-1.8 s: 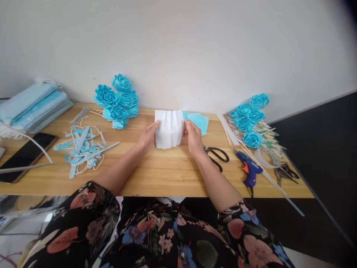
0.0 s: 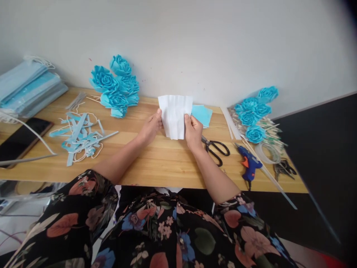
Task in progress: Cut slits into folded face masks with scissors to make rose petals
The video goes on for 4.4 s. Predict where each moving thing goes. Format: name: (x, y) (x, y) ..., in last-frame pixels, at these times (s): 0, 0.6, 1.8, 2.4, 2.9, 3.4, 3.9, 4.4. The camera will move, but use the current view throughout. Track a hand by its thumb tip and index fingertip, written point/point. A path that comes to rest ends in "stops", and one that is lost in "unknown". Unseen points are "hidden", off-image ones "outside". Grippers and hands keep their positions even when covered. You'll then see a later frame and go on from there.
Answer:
left hand: (162, 108)/(170, 115) (165, 112)/(163, 113) (163, 111)/(159, 117) (162, 111)/(160, 115) (159, 110)/(159, 118) (157, 108)/(152, 119) (162, 112)/(156, 122) (165, 110)/(161, 119)

